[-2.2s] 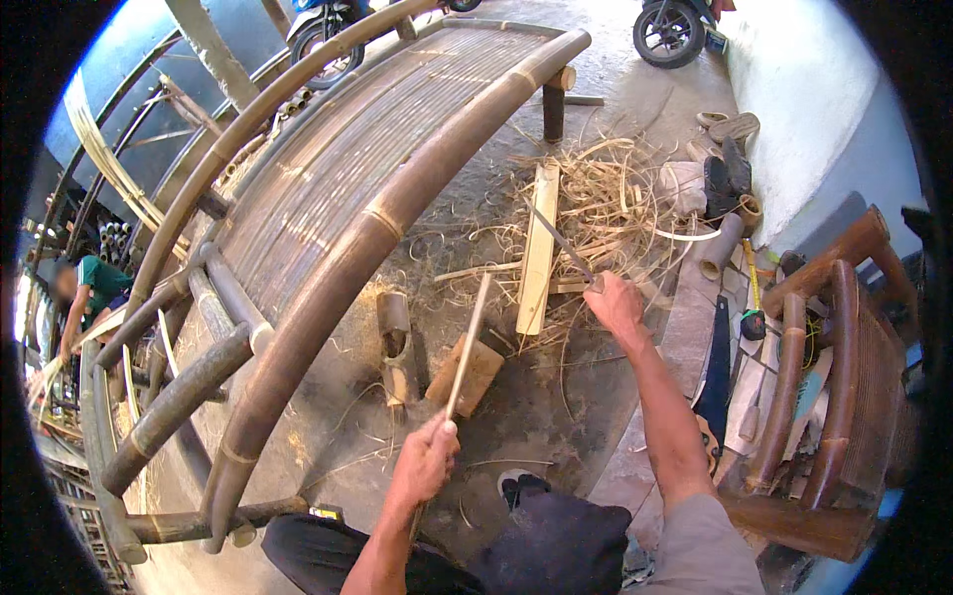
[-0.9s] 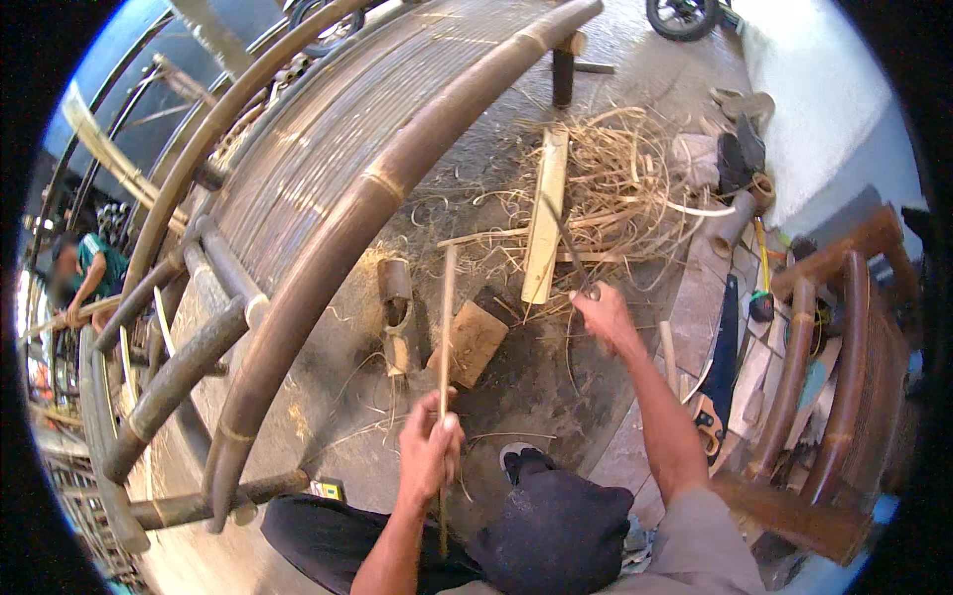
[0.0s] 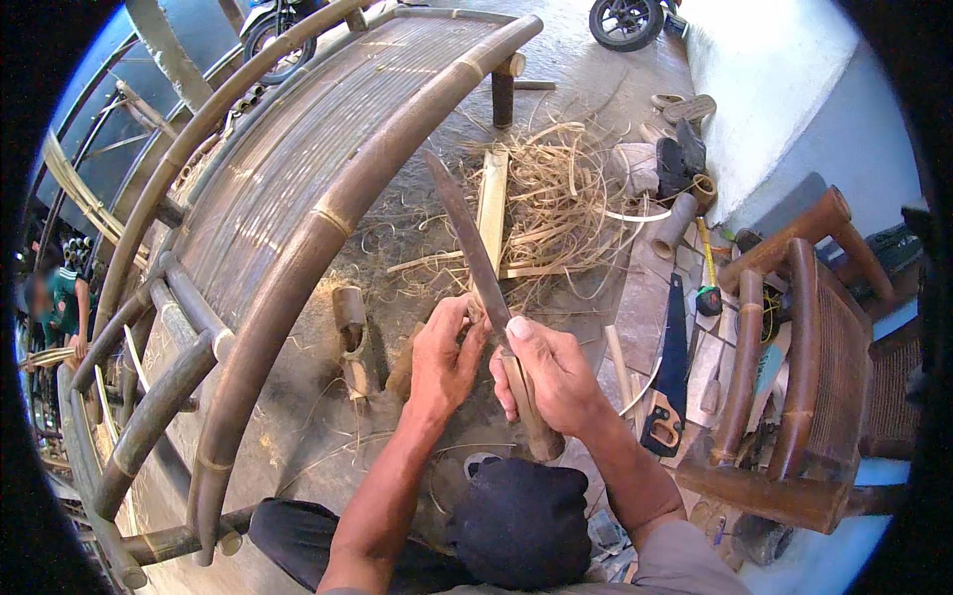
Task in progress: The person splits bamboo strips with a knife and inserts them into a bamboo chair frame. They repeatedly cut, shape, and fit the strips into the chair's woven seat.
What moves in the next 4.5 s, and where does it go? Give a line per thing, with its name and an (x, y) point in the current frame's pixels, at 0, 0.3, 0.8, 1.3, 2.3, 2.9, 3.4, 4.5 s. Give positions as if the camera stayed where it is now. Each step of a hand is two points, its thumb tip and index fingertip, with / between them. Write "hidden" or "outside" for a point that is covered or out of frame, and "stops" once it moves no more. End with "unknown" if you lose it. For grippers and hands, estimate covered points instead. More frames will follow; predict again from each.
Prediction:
long knife with wooden handle: (488, 290) (495, 301) (498, 302) (491, 306) (491, 334) (428, 360) (429, 354) (403, 362)
thin bamboo strip: (475, 311) (480, 312) (482, 312) (480, 315) (476, 288) (409, 340) (440, 336) (386, 358)
left hand: (483, 326)/(479, 302) (489, 333)/(489, 305) (492, 332)/(490, 306) (490, 340)/(486, 310) (466, 221)/(489, 210) (375, 308)/(383, 342) (395, 325)/(414, 356) (311, 361)/(349, 382)
right hand: (516, 323)/(496, 358) (525, 324)/(512, 379) (530, 323)/(517, 377) (520, 332)/(489, 334) (491, 344)/(476, 333) (435, 380)/(441, 340) (445, 392)/(460, 377) (418, 405)/(431, 389)

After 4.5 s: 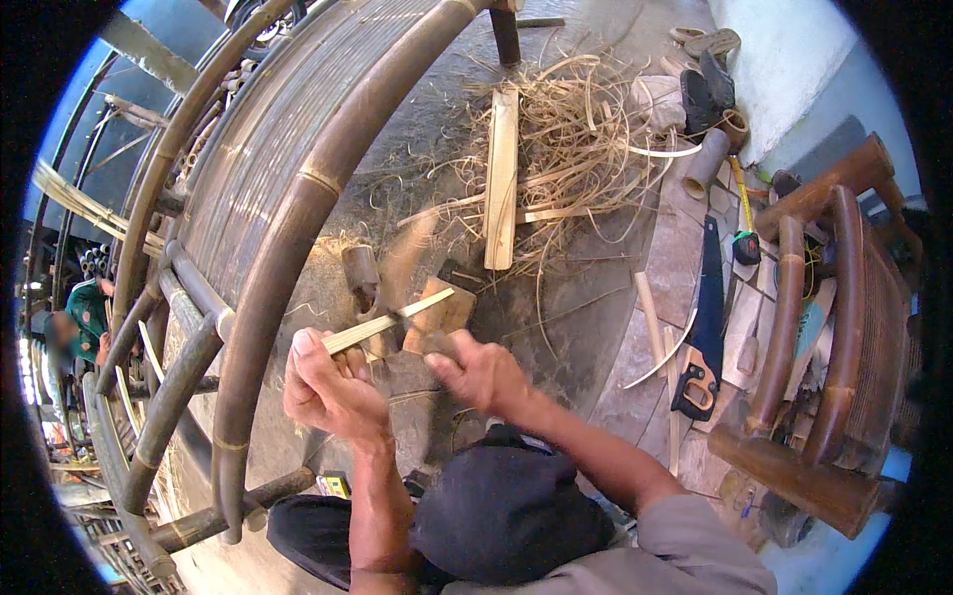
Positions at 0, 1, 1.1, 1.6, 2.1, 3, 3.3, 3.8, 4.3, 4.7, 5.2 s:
long knife with wooden handle: (405, 324) (377, 345) (422, 312) (369, 335) (402, 326) (448, 320) (457, 315) (372, 328) (463, 316) (377, 328) (470, 313)
thin bamboo strip: (372, 326) (354, 317) (351, 314) (358, 310) (351, 303) (349, 304) (350, 301) (364, 294) (343, 302) (358, 299) (350, 296)
left hand: (289, 338)/(334, 356) (255, 329)/(290, 341) (256, 315)/(295, 334) (242, 311)/(275, 301) (238, 311)/(265, 296) (229, 302)/(257, 287) (230, 300)/(257, 280) (232, 302)/(281, 307) (224, 322)/(271, 306) (233, 309)/(278, 319) (252, 291)/(290, 292)
right hand: (422, 371)/(437, 352) (424, 384)/(438, 370) (434, 357)/(452, 353) (428, 361)/(445, 355) (428, 360)/(444, 354) (455, 353)/(472, 344) (472, 343)/(490, 342) (429, 371)/(444, 361) (479, 341)/(499, 347) (423, 366)/(440, 354) (487, 345)/(504, 345)

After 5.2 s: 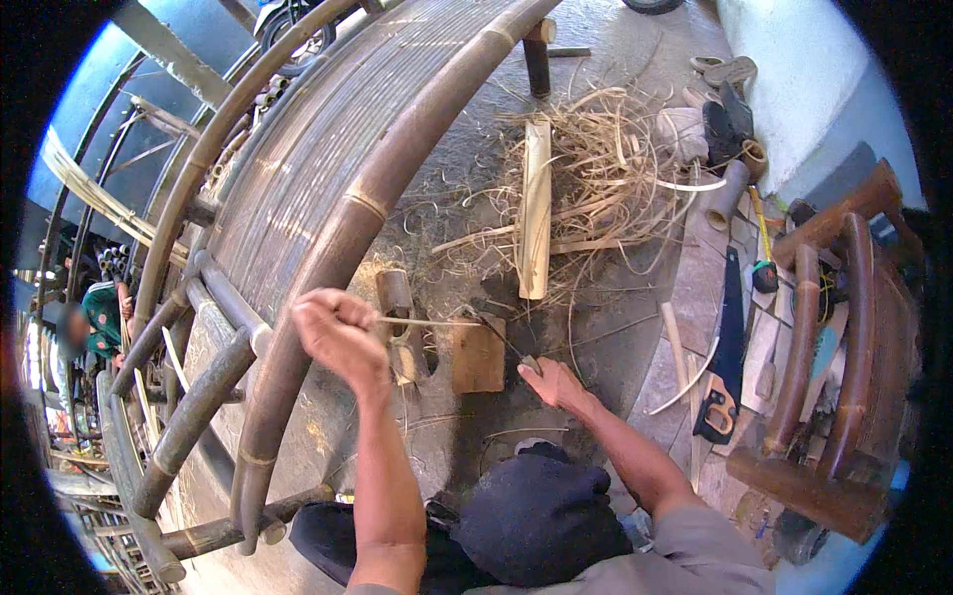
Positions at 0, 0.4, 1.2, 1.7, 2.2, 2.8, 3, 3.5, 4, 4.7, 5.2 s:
long knife with wooden handle: (502, 339) (527, 286) (541, 303) (580, 285) (553, 313) hidden hidden hidden hidden hidden hidden
thin bamboo strip: (399, 320) (458, 330) (446, 406) (491, 436) (208, 424) (246, 532) (242, 522) (272, 451) (173, 442) (165, 417) (176, 413)
left hand: (299, 309)/(337, 312) (456, 318)/(464, 310) (449, 398)/(456, 391) (488, 449)/(507, 437) (213, 427)/(218, 387) (225, 490)/(245, 484) (232, 491)/(246, 487) (268, 490)/(267, 471) (175, 436)/(175, 431) (171, 410)/(170, 408) (184, 395)/(185, 395)
right hand: (519, 371)/(533, 371) (553, 326)/(564, 309) (551, 313)/(564, 305) (591, 296)/(601, 293) (562, 329)/(579, 308) (305, 245)/(305, 216) (308, 247)/(316, 224) (311, 246)/(320, 227) stops

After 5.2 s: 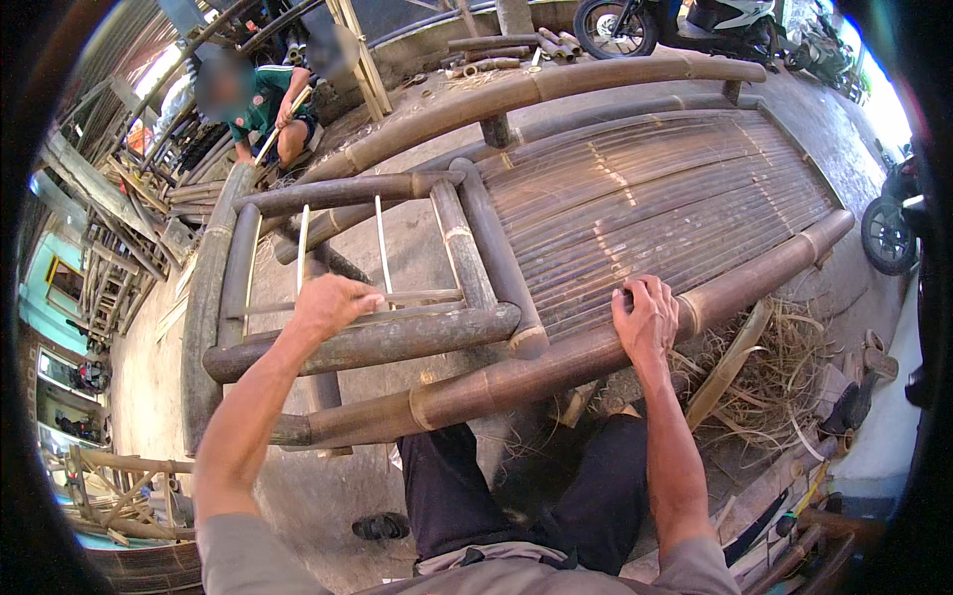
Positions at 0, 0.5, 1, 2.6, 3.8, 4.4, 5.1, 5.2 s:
long knife with wooden handle: hidden hidden hidden hidden (638, 476) (620, 497) (582, 490) (584, 482)
thin bamboo strip: (345, 302) (352, 278) (359, 268) hidden hidden hidden hidden hidden
wide split bamboo section: (728, 364) (728, 364) (728, 364) hidden (730, 369) (731, 398) (722, 380) (714, 353)
left hand: (375, 298)/(366, 291) (352, 265)/(325, 241) (353, 252)/(327, 221) (485, 333)/(461, 268) (677, 434)/(682, 416) (692, 434)/(690, 434) (704, 438)/(701, 418) (705, 423)/(703, 400)
right hand: (622, 294)/(630, 288) (631, 292)/(639, 286) (636, 289)/(643, 288) (618, 293)/(628, 286) (625, 505)/(635, 500) (608, 529)/(607, 530) (576, 505)/(576, 505) (582, 496)/(581, 498)

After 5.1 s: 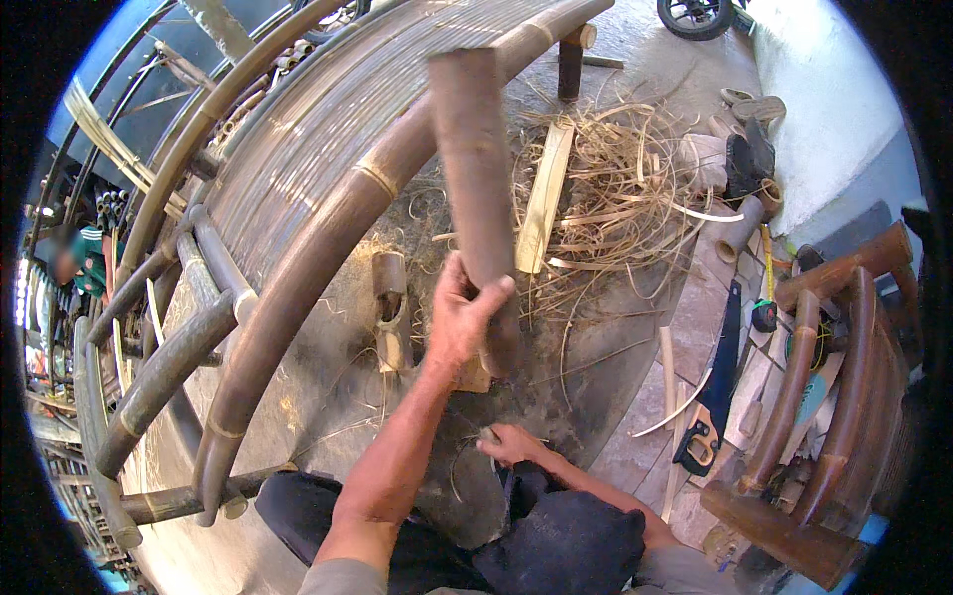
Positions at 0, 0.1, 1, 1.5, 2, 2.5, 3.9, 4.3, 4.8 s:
long knife with wooden handle: (479, 425) (472, 416) (511, 296) (414, 245) (408, 262) (422, 253) (501, 298) (515, 346) (523, 386)
wide split bamboo section: (478, 208) (433, 188) (409, 265) (412, 284) (433, 278) (443, 266) (466, 273) (417, 275) (378, 291)
flat bamboo slat: hidden hidden hidden hidden hidden hidden hidden (562, 240) (583, 240)
left hand: (506, 284)/(490, 266) (476, 265)/(459, 244) (416, 262)/(396, 242) (413, 279)/(417, 268) (423, 280)/(430, 264) (437, 278)/(443, 259) (501, 212)/(508, 167) (347, 183)/(388, 189) (317, 217)/(349, 210)
right hand: (479, 445)/(489, 443) (475, 432)/(487, 434) (524, 371)/(530, 349) (447, 334)/(461, 284) (454, 341)/(473, 284) (464, 337)/(486, 279) (515, 338)/(533, 330) (526, 375)/(541, 374) (532, 403)/(550, 393)

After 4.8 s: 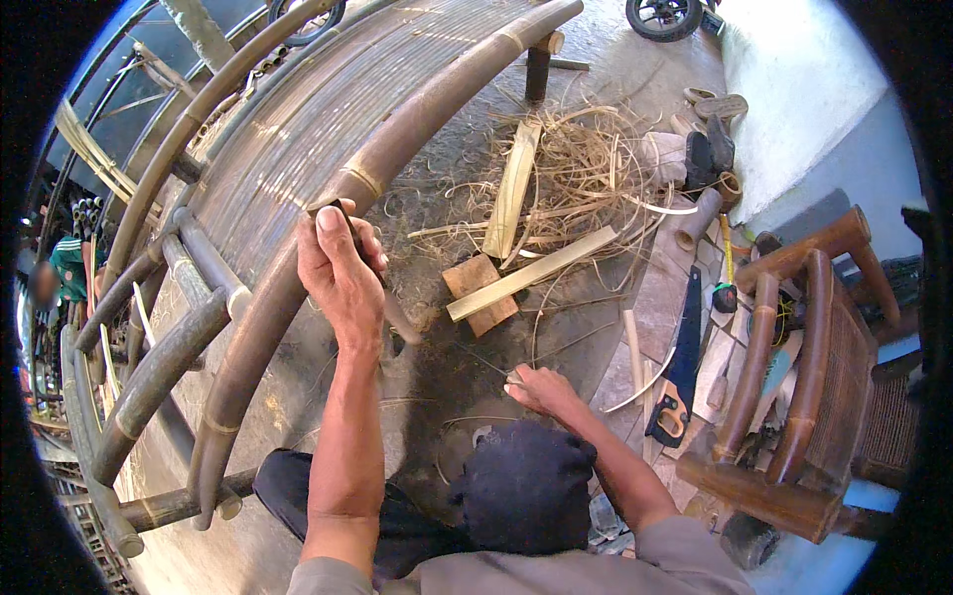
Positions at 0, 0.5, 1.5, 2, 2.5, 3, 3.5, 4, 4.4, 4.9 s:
long knife with wooden handle: (499, 370) (537, 288) (460, 223) (508, 211) (518, 286) (557, 284) (548, 307) (521, 327) (521, 333) (528, 308)
wide split bamboo section: (375, 278) (435, 249) (474, 245) (512, 237) (504, 236) (540, 245) (548, 240) (415, 251) (361, 286) (377, 291)
left hand: (323, 213)/(347, 208) (404, 206)/(408, 189) (463, 232)/(481, 225) (421, 145)/(431, 138) (521, 146)/(518, 139) (581, 233)/(574, 228) (605, 227)/(586, 222) (357, 195)/(372, 183) (254, 266)/(274, 228) (283, 266)/(304, 247)
right hand: (508, 386)/(525, 376) (539, 322)/(539, 324) (500, 305)/(522, 248) (537, 290)/(554, 251) (528, 319)/(545, 305) (562, 315)/(584, 300) (555, 339)/(578, 328) (523, 356)/(537, 362) (523, 359)/(537, 360) (525, 325)/(539, 326)

